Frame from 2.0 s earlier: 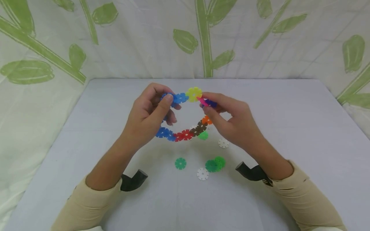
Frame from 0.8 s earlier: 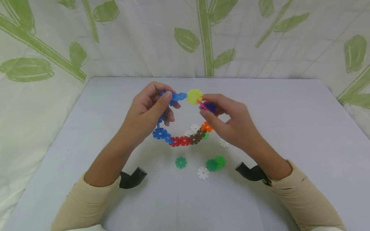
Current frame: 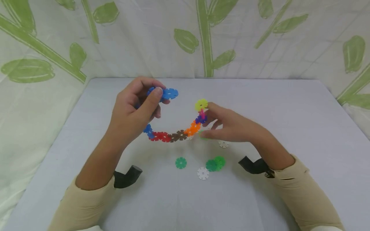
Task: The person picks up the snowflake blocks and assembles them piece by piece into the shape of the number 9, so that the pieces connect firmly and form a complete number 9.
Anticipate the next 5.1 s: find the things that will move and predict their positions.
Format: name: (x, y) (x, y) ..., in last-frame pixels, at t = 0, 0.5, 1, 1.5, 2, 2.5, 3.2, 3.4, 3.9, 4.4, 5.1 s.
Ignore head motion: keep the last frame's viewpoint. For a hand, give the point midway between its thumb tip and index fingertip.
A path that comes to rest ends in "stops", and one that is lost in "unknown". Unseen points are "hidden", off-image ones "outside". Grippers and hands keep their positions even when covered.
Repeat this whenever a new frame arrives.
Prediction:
multicolored snowflake block chain: (164, 137) (162, 135) (162, 137) (163, 141) (163, 141) (168, 144) (175, 144) (176, 145) (174, 148) (165, 155) (172, 151)
white snowflake block: hidden hidden hidden hidden (208, 110) (202, 122) (201, 127) (201, 127) (199, 130) (197, 123) (194, 125)
left hand: (160, 92) (175, 107) (177, 110) (180, 115) (183, 118) (188, 125) (190, 128) (191, 130) (191, 132) (185, 126) (185, 131)
right hand: (197, 124) (201, 137) (192, 137) (198, 138) (201, 118) (198, 130) (202, 131) (201, 133) (199, 135) (206, 128) (219, 141)

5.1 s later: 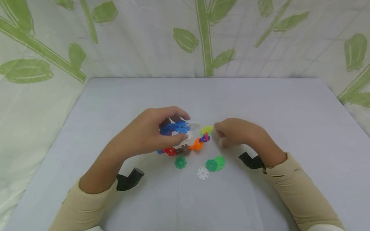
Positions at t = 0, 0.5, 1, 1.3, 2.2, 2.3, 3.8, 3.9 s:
multicolored snowflake block chain: (171, 151) (171, 148) (172, 147) (173, 148) (183, 161) (185, 159) (189, 148) (189, 145)
white snowflake block: (194, 125) (189, 123) (187, 122) (188, 121) (184, 116) (184, 116) (177, 110) (174, 108)
white snowflake block: (223, 142) (206, 121) (201, 130) (201, 131) (199, 124) (199, 124) (191, 113) (188, 111)
left hand: (185, 131) (184, 128) (186, 128) (188, 127) (180, 114) stops
right hand: (219, 141) (204, 122) (199, 125) (200, 127) (199, 120) (199, 120) (217, 96) (220, 92)

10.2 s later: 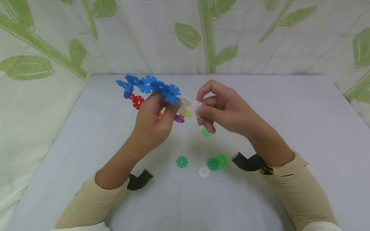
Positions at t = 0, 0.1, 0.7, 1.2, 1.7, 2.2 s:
multicolored snowflake block chain: (138, 101) (139, 102) (133, 108) (143, 116) (135, 113) (135, 114)
white snowflake block: (184, 101) (185, 103) (187, 105) (185, 106) (175, 103) (174, 103)
white snowflake block: (195, 109) (195, 109) (193, 110) (197, 107) (188, 102) (189, 103)
white snowflake block: (204, 171) (204, 171) (204, 171) (204, 171) (204, 171) (201, 179)
left hand: (177, 103) (179, 104) (180, 106) (192, 107) (184, 101) (186, 103)
right hand: (198, 109) (197, 108) (195, 109) (199, 105) (204, 164) (202, 174)

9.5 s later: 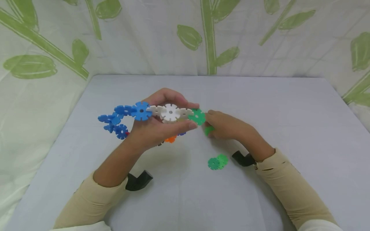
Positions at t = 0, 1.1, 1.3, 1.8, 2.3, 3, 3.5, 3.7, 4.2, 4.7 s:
multicolored snowflake block chain: (124, 124) (123, 126) (123, 126) (122, 125) (162, 111) (168, 153) (160, 152) (161, 150) (171, 147) (177, 144)
white snowflake block: (156, 111) (154, 110) (154, 111) (154, 110) (176, 96) hidden hidden hidden hidden hidden
white snowflake block: (170, 113) (169, 111) (168, 111) (168, 112) (188, 97) hidden hidden hidden hidden hidden
white snowflake block: (185, 114) (183, 112) (183, 112) (183, 112) (201, 97) hidden hidden hidden hidden hidden
teal green snowflake block: (197, 117) (195, 114) (195, 114) (194, 115) (212, 98) (187, 124) (179, 117) (180, 118) (184, 122) (188, 125)
light green snowflake block: (209, 131) (211, 113) (210, 113) (209, 114) (227, 98) (200, 122) (195, 116) (196, 116) (200, 120) (204, 123)
teal green snowflake block: (214, 164) (214, 164) (214, 164) (214, 164) (214, 164) (214, 164) (214, 164) (214, 163) (207, 148) (218, 123)
left hand: (187, 115) (186, 113) (186, 113) (187, 114) (193, 115) (195, 128) (188, 122) (189, 123) (192, 125) (195, 129)
right hand: (206, 131) (206, 120) (206, 120) (203, 122) (222, 103) (198, 128) (204, 149) (211, 164) (205, 153) (215, 120)

